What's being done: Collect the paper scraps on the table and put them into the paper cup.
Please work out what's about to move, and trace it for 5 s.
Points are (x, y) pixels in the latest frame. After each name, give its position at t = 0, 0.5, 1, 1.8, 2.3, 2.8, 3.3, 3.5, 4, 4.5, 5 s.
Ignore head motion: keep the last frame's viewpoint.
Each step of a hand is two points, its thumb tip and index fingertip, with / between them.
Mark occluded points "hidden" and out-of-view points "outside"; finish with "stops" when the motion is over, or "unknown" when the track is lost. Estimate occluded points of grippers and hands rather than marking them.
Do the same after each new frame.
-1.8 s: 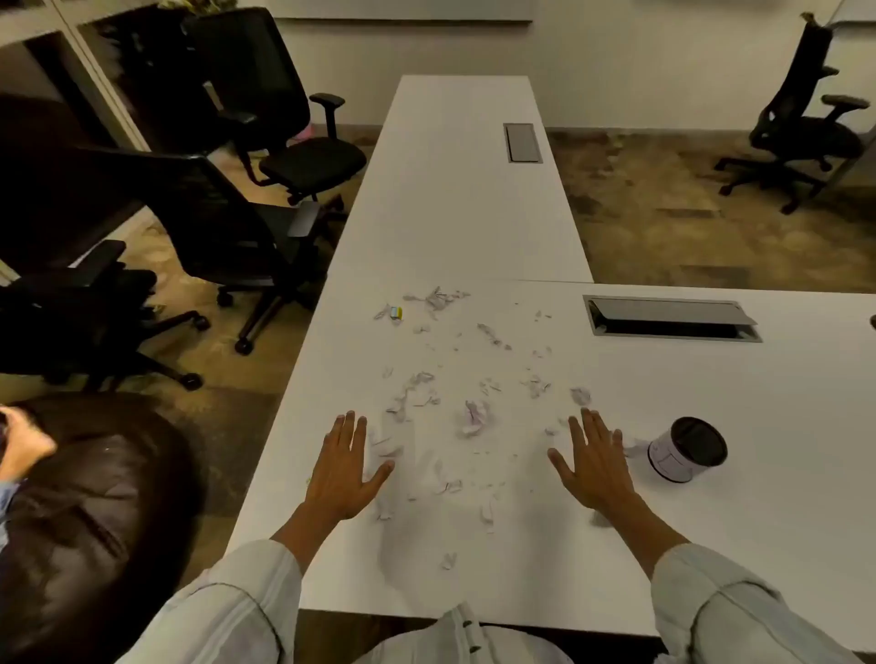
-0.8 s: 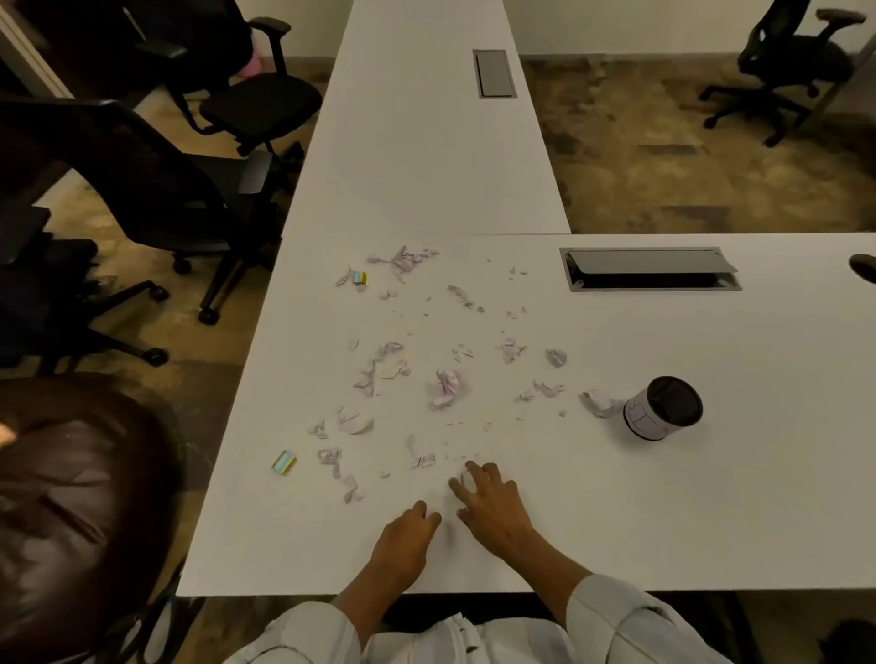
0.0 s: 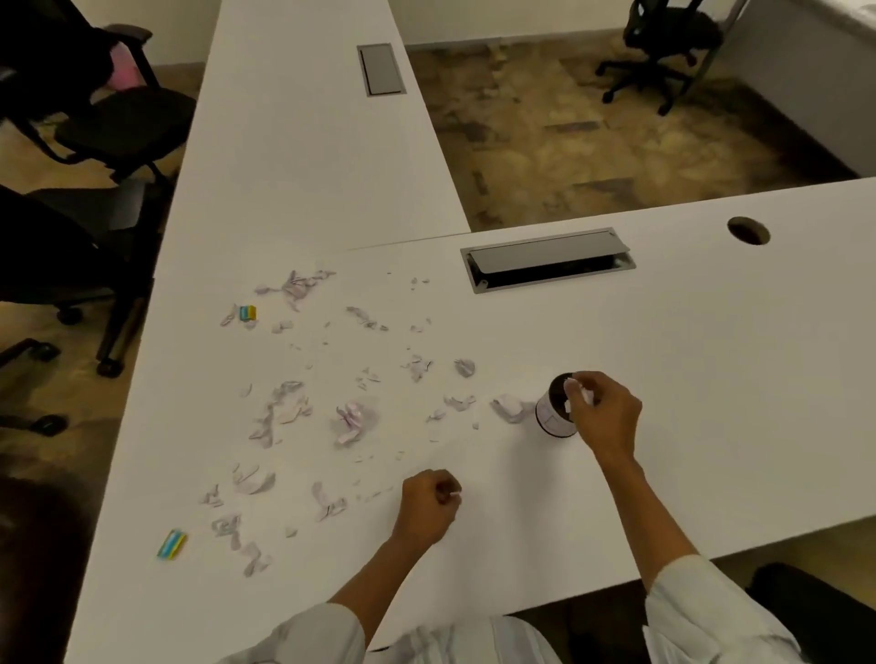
blue and yellow striped wrapper: (172, 544) (172, 544) (172, 544) (172, 544) (172, 544) (172, 544) (172, 544) (190, 532) (233, 504) (234, 507) (257, 540)
small white paper scrap: (449, 493) (580, 395) hidden hidden hidden hidden hidden hidden hidden hidden hidden
large crumpled paper scrap: (350, 422) (350, 422) (350, 422) (372, 423) (554, 382) (568, 393) stops
curled white paper scrap: (511, 408) (511, 408) (511, 408) (513, 434) hidden hidden hidden hidden hidden hidden hidden
bunch of torn paper scraps: (327, 504) (327, 504) (327, 504) (327, 504) (327, 504) (327, 504) (327, 504) (327, 504) (288, 515) (248, 527) (275, 543)
left hand: (453, 499)/(458, 496) (579, 405)/(577, 384) (437, 461)/(402, 427) (364, 428)/(372, 421) (544, 384)/(552, 373) (456, 443)/(434, 396) (275, 521)/(223, 481) (239, 539)/(163, 504) (264, 532)/(224, 480) (260, 570)/(237, 479) (259, 575)/(263, 550)
right hand: (570, 385)/(572, 380) (613, 438)/(621, 431) (493, 441)/(501, 406) (513, 436)/(501, 423) (615, 432)/(633, 401) (559, 522)/(566, 506) (424, 451)/(460, 418) (393, 446)/(426, 415) (274, 547)/(313, 474) (233, 572)/(272, 474) (294, 601)/(272, 572)

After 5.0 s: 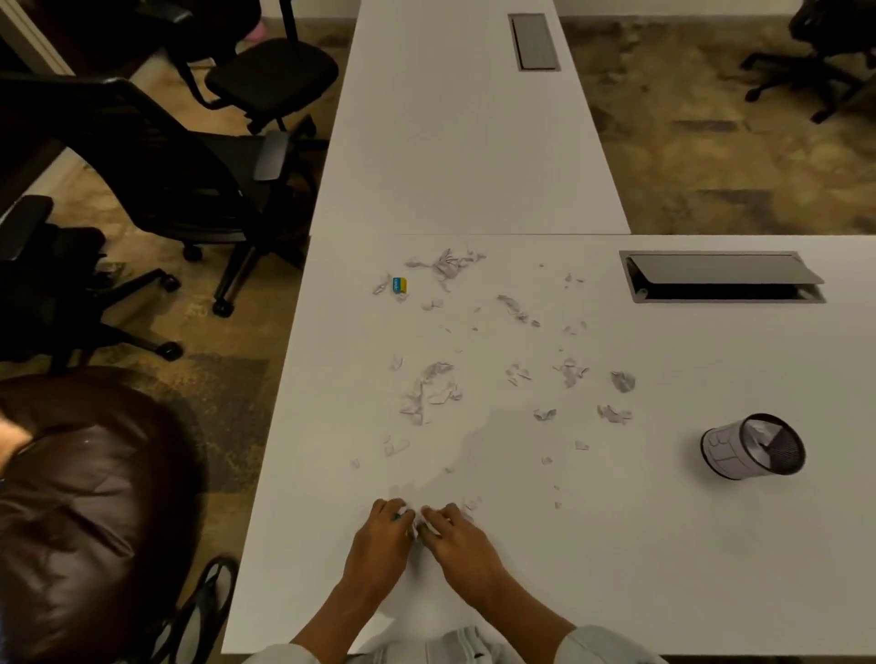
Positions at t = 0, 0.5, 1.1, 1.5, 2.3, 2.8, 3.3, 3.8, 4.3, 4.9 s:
blue and yellow striped wrapper: (401, 513) (466, 498) (750, 443) (775, 453) (775, 453) (775, 453) (775, 453) (775, 453) (775, 453) hidden
bunch of torn paper scraps: (418, 520) (540, 503) (768, 432) (761, 432) (761, 432) (761, 432) (761, 432) (761, 432) (761, 432) hidden
bunch of torn paper scraps: (431, 390) (431, 390) (431, 390) (431, 390) (431, 390) (442, 425) (453, 462) (465, 502) (503, 486) (758, 430)
bunch of crumpled paper scraps: (623, 381) (623, 381) (623, 381) (623, 381) (563, 400) (527, 412) (571, 434) (519, 484) (621, 464) (788, 439)
left hand: (413, 552)/(419, 528) (490, 510)/(479, 486) (800, 450)/(784, 428) (765, 470)/(726, 394) (438, 449)/(437, 358) (420, 447)/(452, 386) (447, 486)/(449, 428) (460, 532)/(476, 489) (499, 496)/(517, 492) (776, 434)/(774, 424)
right hand: (441, 583)/(421, 550) (541, 503)/(534, 499) (796, 439)/(787, 428) (844, 453)/(843, 425) (543, 398)/(579, 365) (536, 428)/(525, 410) (568, 452)/(572, 441) (545, 537)/(527, 502) (622, 462)/(618, 453) (811, 444)/(808, 423)

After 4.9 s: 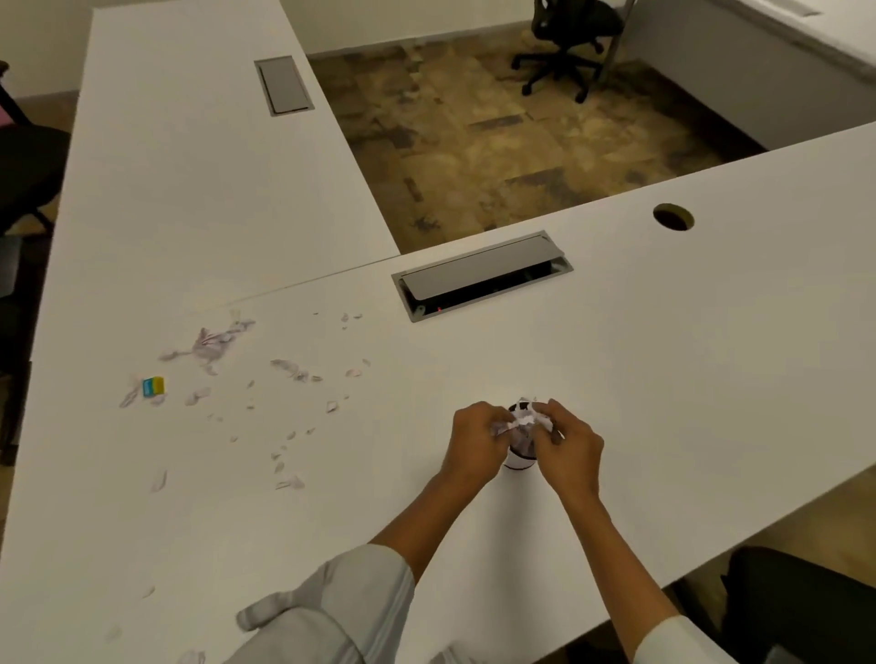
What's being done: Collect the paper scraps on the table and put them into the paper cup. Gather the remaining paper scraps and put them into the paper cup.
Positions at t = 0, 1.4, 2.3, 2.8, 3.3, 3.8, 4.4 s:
small crumpled paper scrap: hidden (478, 414) (435, 448) (412, 467) (335, 548) (306, 597) (342, 617)
left hand: (511, 429)/(509, 418) (321, 646)/(296, 574) outside/(289, 582) (319, 650)/(318, 595) outside/(265, 610) outside/(232, 611) outside
right hand: (542, 426)/(534, 407) (485, 514)/(475, 515) (440, 427)/(451, 388) (400, 513)/(405, 478) (310, 636)/(330, 570) outside/(302, 646) (371, 648)/(350, 646)

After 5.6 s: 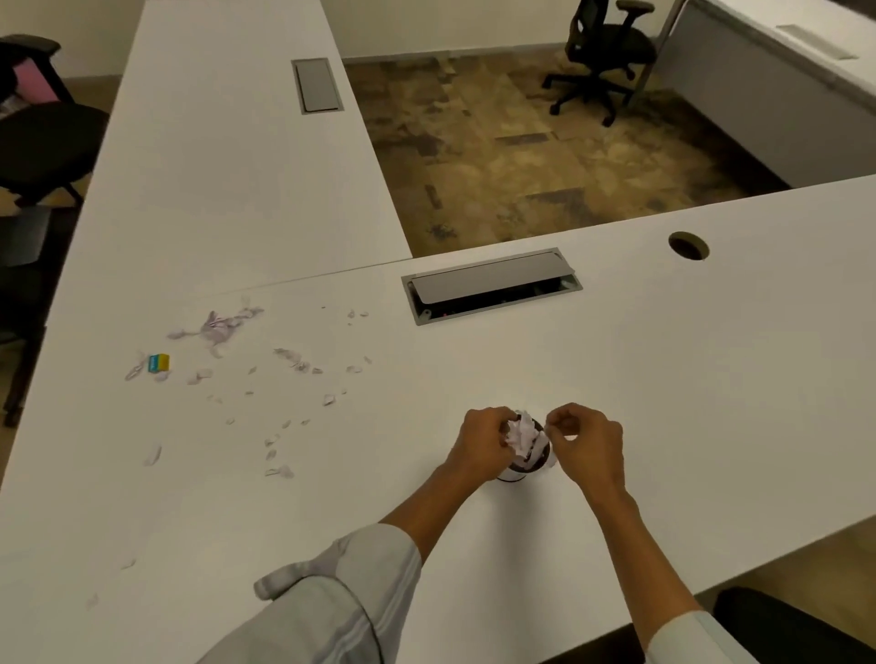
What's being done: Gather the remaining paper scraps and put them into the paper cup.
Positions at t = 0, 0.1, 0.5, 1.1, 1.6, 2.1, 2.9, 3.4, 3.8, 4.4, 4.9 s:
small crumpled paper scrap: (550, 441) (553, 466) (553, 466) (553, 466) (543, 479) (535, 437) hidden hidden hidden hidden hidden
left hand: (508, 446)/(517, 429) (498, 449)/(508, 414) (426, 473)/(420, 428) (448, 510)/(440, 457) (442, 498)/(454, 498) (513, 427)/(517, 424) (464, 491)/(459, 477) (427, 485)/(434, 489) (469, 518)/(466, 516) (490, 433)/(498, 440) (439, 449)/(442, 428)
right hand: (551, 429)/(548, 425) (565, 426)/(563, 423) (509, 446)/(509, 443) (567, 468)/(581, 455) (558, 485)/(557, 482) (538, 437)/(545, 414) (501, 418)/(515, 416) (539, 392)/(541, 387) (546, 409)/(552, 408) (585, 514)/(592, 511) (488, 527)/(487, 512)

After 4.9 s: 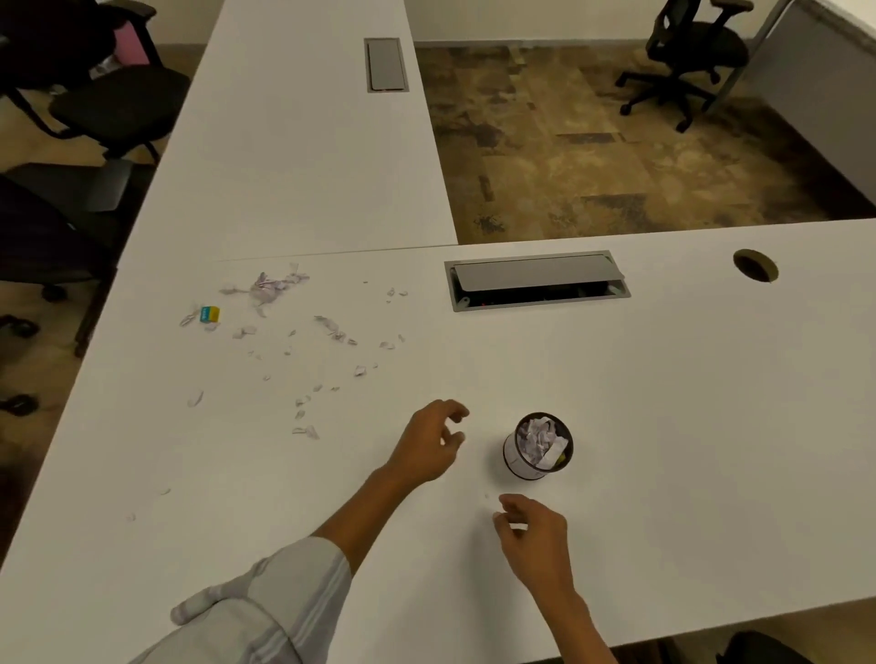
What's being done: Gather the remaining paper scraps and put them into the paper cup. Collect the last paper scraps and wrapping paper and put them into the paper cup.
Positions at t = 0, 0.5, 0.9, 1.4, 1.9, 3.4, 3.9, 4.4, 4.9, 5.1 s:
blue and yellow striped wrapper: (209, 315) (209, 315) (209, 315) (209, 315) (209, 315) (209, 315) (213, 315) (237, 337) (241, 374) (243, 390)
pile of shredded paper scraps: (267, 289) (267, 289) (267, 289) (267, 289) (267, 289) (267, 289) (267, 289) (264, 287) (270, 337) (277, 391)
left hand: (461, 434)/(466, 414) (303, 582)/(298, 536) (291, 576)/(293, 551) (290, 597)/(293, 597) (166, 528)/(160, 523) (244, 369)/(207, 345) (235, 311)/(204, 294) (249, 290)/(223, 271) (260, 334)/(263, 316) (266, 386)/(272, 364)
right hand: (498, 519)/(500, 504) (480, 504)/(475, 492) (529, 427)/(531, 416) (336, 525)/(332, 517) (306, 501)/(301, 500) (374, 324)/(385, 305) (349, 302)/(376, 291) (279, 264)/(293, 247) (266, 332)/(275, 319) (271, 396)/(273, 372)

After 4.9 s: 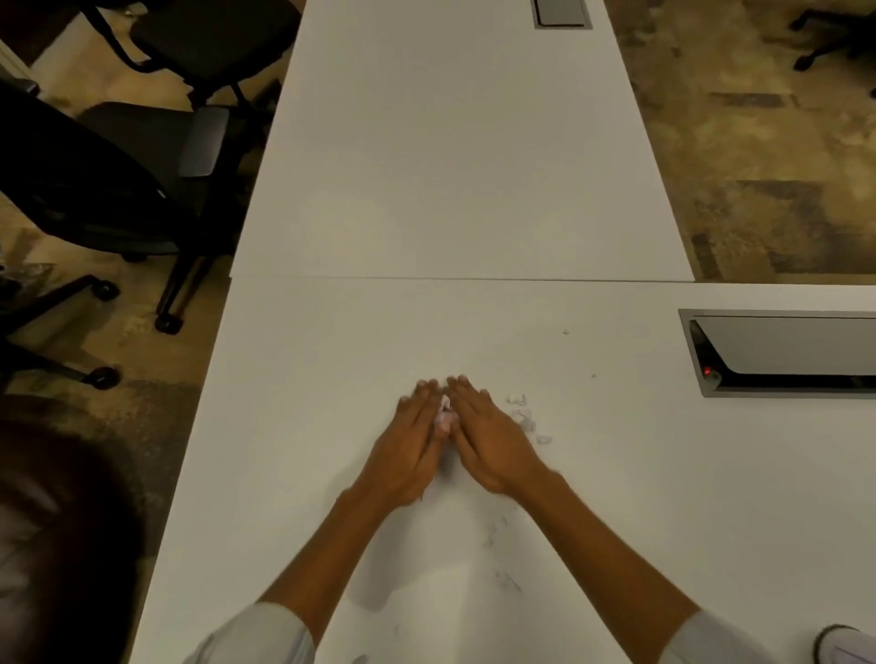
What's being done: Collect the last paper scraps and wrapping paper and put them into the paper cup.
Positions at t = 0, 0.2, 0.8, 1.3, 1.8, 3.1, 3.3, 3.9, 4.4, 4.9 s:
blue and yellow striped wrapper: (397, 458) (401, 484) (413, 568) (413, 568) (413, 568) (414, 603) (442, 605) (547, 612) outside outside
pile of shredded paper scraps: (445, 415) (469, 517) (472, 546) (498, 565) (494, 584) (440, 614) (452, 635) outside outside outside
left hand: (444, 422)/(439, 386) (470, 528)/(465, 476) (453, 399)/(440, 360) (496, 532)/(498, 485) (367, 603)/(316, 529) (444, 658)/(448, 600) outside outside/(608, 648) outside outside
right hand: (451, 419)/(450, 387) (473, 538)/(464, 488) (545, 350)/(558, 323) (507, 569)/(496, 504) (594, 380)/(612, 355) (457, 630)/(437, 584) (481, 656)/(458, 635) outside outside outside

